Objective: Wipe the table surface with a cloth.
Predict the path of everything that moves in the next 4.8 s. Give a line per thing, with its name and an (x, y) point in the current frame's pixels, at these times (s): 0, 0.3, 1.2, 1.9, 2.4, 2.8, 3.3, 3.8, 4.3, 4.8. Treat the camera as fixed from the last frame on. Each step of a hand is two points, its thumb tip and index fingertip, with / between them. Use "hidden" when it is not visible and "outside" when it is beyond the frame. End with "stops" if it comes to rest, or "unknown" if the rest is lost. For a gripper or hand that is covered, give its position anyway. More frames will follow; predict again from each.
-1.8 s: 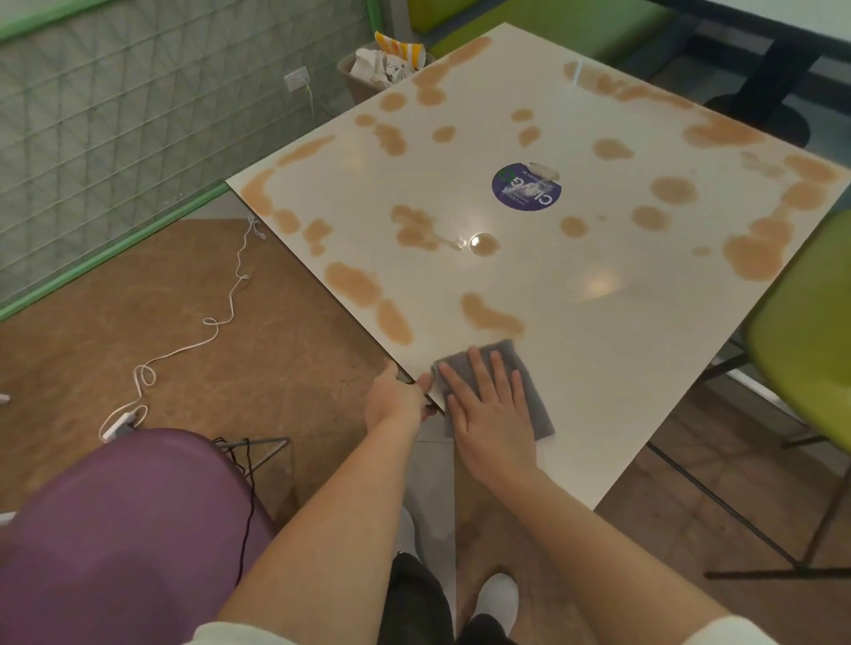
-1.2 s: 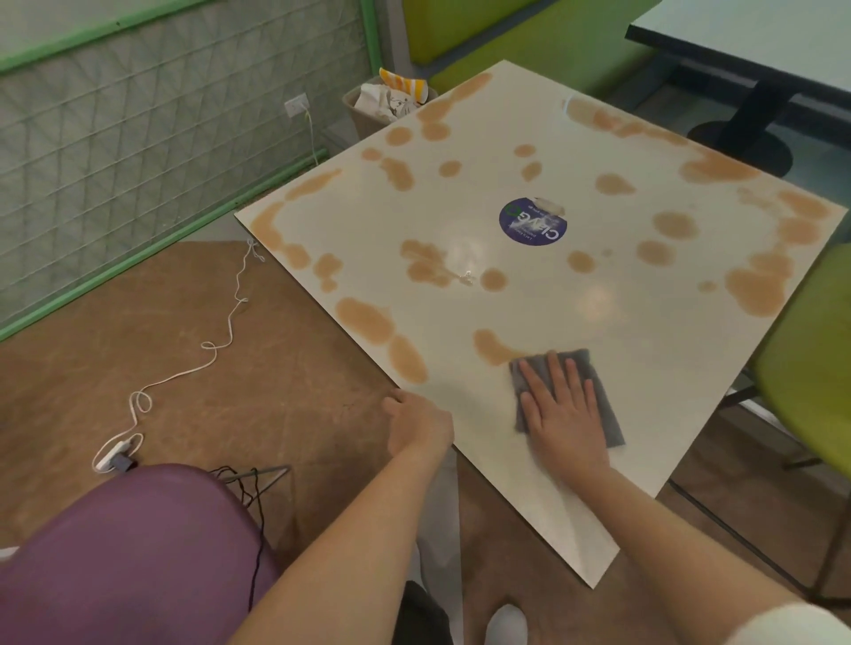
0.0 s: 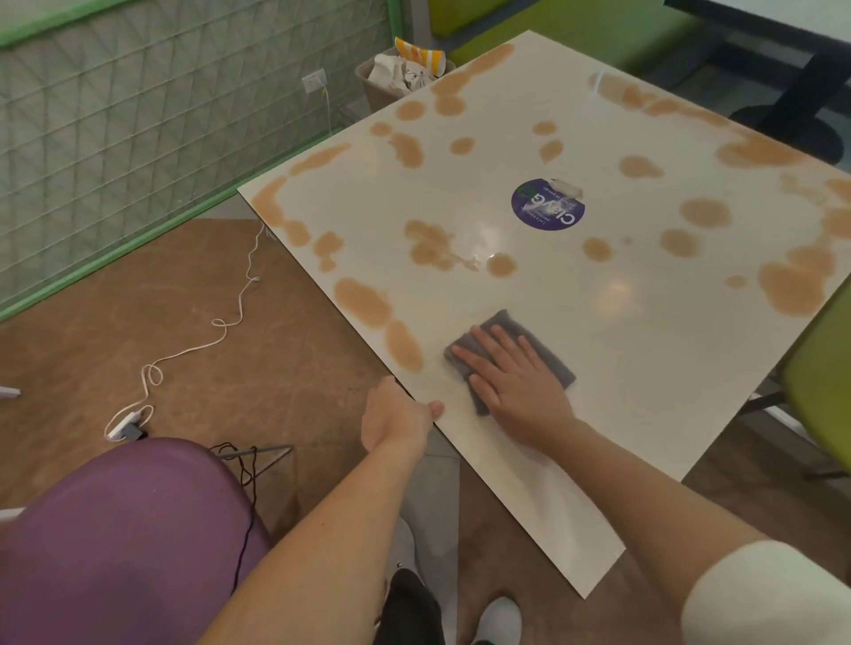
folded gray cloth: (509, 364) (493, 373) (464, 365) (433, 318) (444, 311) (425, 313) (397, 297) (395, 280) (424, 282) (429, 272)
left hand: (438, 404)/(408, 389) (447, 408)/(414, 392) (375, 347)/(353, 341) (374, 346)/(360, 346) (369, 348)/(358, 351) (378, 343)/(355, 343) (322, 284)/(303, 280) (322, 283)/(312, 289) stops
right hand: (478, 375)/(461, 343) (458, 383)/(444, 352) (428, 366)/(424, 333) (399, 321)/(396, 293) (409, 316)/(409, 287) (389, 318)/(389, 290) (363, 289)/(375, 265) (364, 273)/(378, 252) (395, 274)/(406, 252) (401, 272)/(404, 253)

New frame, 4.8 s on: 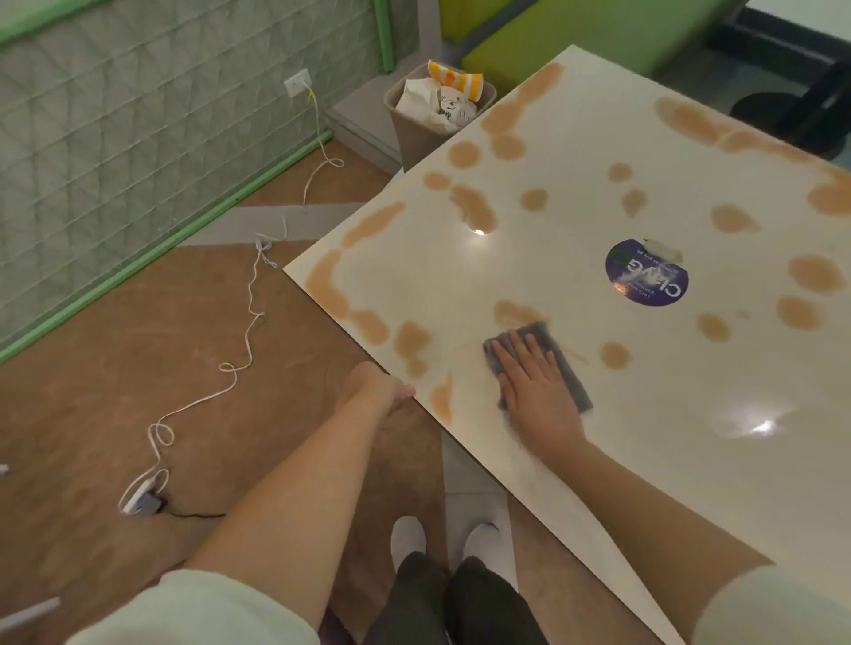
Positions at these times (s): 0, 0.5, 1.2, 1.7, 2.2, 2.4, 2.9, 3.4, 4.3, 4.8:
folded gray cloth: (537, 370) (474, 396) (504, 406) (493, 398) (478, 378) (499, 357) (429, 345) (446, 316) (450, 329) (375, 330)
left hand: (405, 391)/(394, 400) (412, 388)/(394, 389) (414, 389)/(391, 390) (415, 390)/(388, 388) (412, 391)/(391, 386) (412, 389)/(392, 388) (350, 332)/(346, 337) (357, 343)/(351, 346) (357, 339)/(360, 352) (316, 320)/(325, 316)
right hand: (507, 374)/(498, 342) (450, 414)/(432, 388) (468, 424)/(458, 387) (456, 411)/(444, 379) (443, 392)/(431, 361) (468, 360)/(455, 333) (398, 355)/(384, 331) (416, 322)/(412, 296) (416, 333)/(416, 304) (341, 339)/(335, 321)

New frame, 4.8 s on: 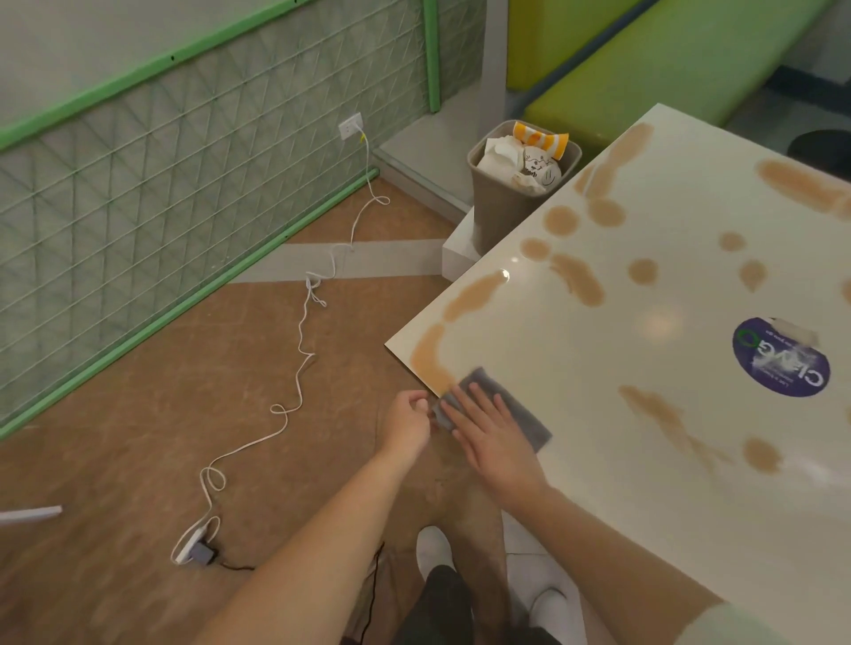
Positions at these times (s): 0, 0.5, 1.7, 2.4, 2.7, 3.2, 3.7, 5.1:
folded gray cloth: (491, 418) (514, 380) (517, 391) (480, 366) (481, 397) (471, 385) (470, 370) (475, 360)
left hand: (420, 399)/(428, 394) (397, 342)/(390, 333) (398, 340)/(399, 335) (400, 339)/(396, 335) (400, 340)/(400, 336) (399, 343)/(398, 336) (402, 343)/(398, 336) (395, 323)/(410, 330)
right hand: (457, 429)/(444, 404) (483, 380)/(478, 354) (489, 389)/(478, 368) (450, 368)/(444, 341) (451, 400)/(448, 369) (441, 385)/(435, 357) (439, 371)/(432, 345) (444, 351)/(457, 328)

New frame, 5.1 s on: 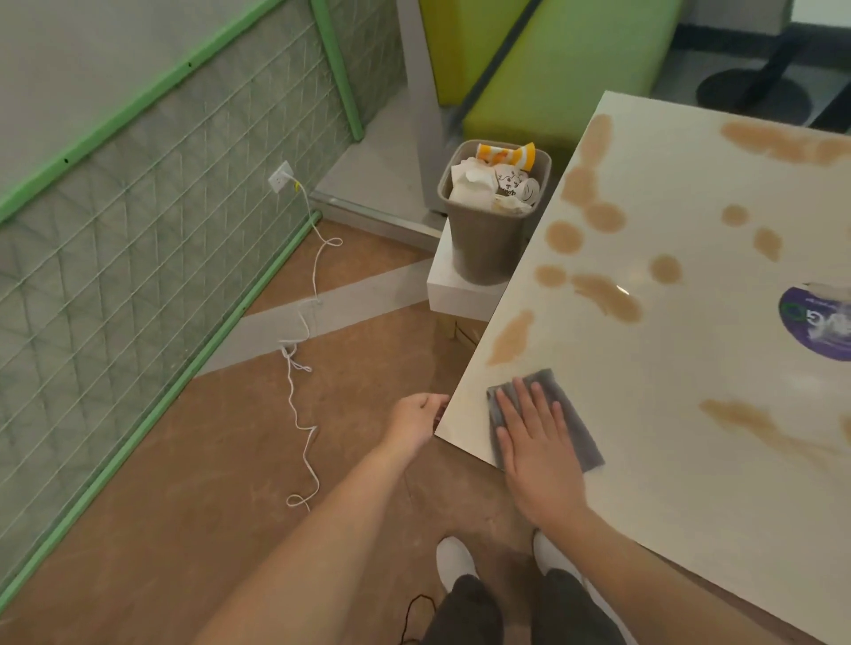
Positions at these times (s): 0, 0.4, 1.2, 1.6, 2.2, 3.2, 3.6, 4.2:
folded gray cloth: (543, 423) (562, 376) (538, 362) (556, 374) (548, 346) (610, 313) (603, 305) (566, 297)
left hand: (434, 403)/(455, 406) (463, 369)/(472, 379) (461, 361)/(469, 359) (459, 367)/(468, 369) (469, 368)/(476, 343) (519, 280)/(512, 277) (519, 278)/(511, 275) (515, 271)/(515, 281)
right hand: (507, 425)/(506, 389) (529, 369)/(531, 339) (502, 357)/(502, 329) (519, 371)/(523, 340) (513, 341)/(511, 314) (579, 298)/(592, 278) (573, 291)/(583, 270) (533, 284)/(541, 264)

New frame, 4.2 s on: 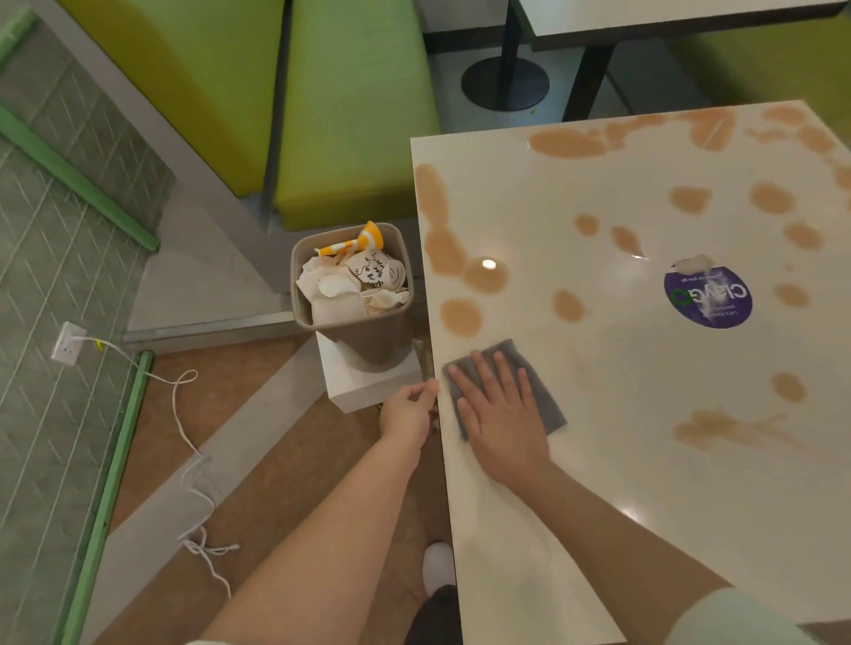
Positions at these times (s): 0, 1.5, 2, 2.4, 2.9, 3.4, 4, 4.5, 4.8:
folded gray cloth: (504, 391) (574, 411) (614, 386) (583, 375) (621, 330) (616, 316) (575, 325) (520, 318) (486, 309)
left hand: (434, 380)/(438, 389) (453, 392)/(452, 403) (479, 370)/(424, 375) (486, 364)/(422, 371) (494, 360)/(412, 348) (495, 360)/(412, 346) (475, 335)/(418, 348) (421, 312)/(431, 320) (422, 310)/(433, 302)
right hand: (465, 396)/(457, 362) (539, 409)/(543, 368) (582, 381)/(587, 348) (554, 375)/(553, 342) (592, 328)/(594, 298) (586, 317)/(583, 287) (540, 323)/(543, 292) (489, 318)/(488, 293) (451, 308)/(449, 287)

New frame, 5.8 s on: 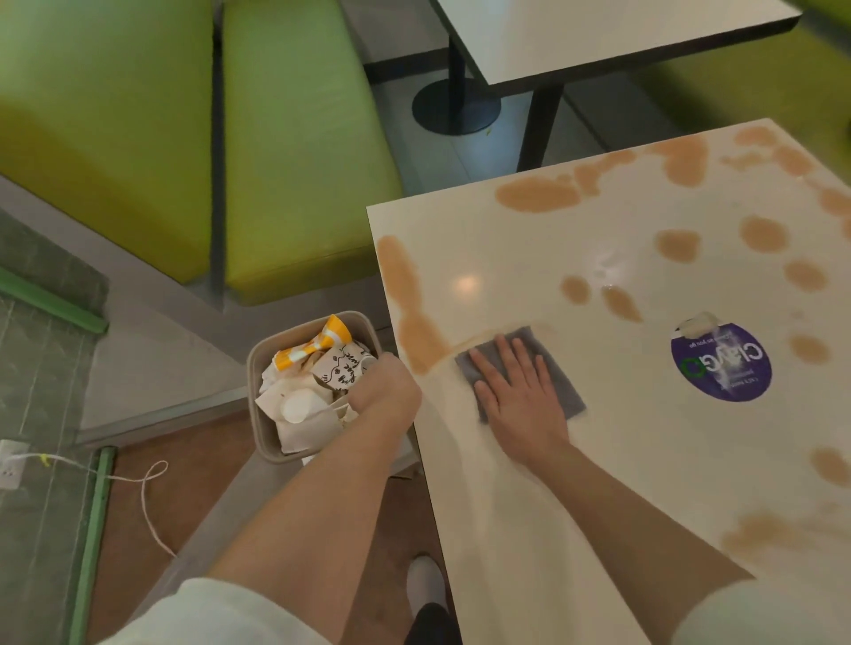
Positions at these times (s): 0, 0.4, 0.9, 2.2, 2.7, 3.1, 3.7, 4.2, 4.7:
folded gray cloth: (520, 376) (508, 406) (520, 416) (458, 366) (485, 351) (499, 337) (455, 342) (465, 304) (475, 293)
left hand: (398, 385)/(392, 373) (409, 387)/(395, 377) (408, 387)/(397, 378) (388, 315)/(386, 303) (391, 325)/(393, 323) (389, 324)/(392, 316) (382, 308)/(384, 307) (371, 271)/(383, 274) (376, 274)/(380, 274)
right hand: (486, 380)/(480, 344) (467, 404)/(482, 369) (482, 422)/(476, 384) (421, 355)/(430, 328) (449, 347)/(456, 318) (460, 331)/(471, 304) (424, 326)/(424, 314) (431, 293)/(442, 273) (442, 280)/(452, 261)

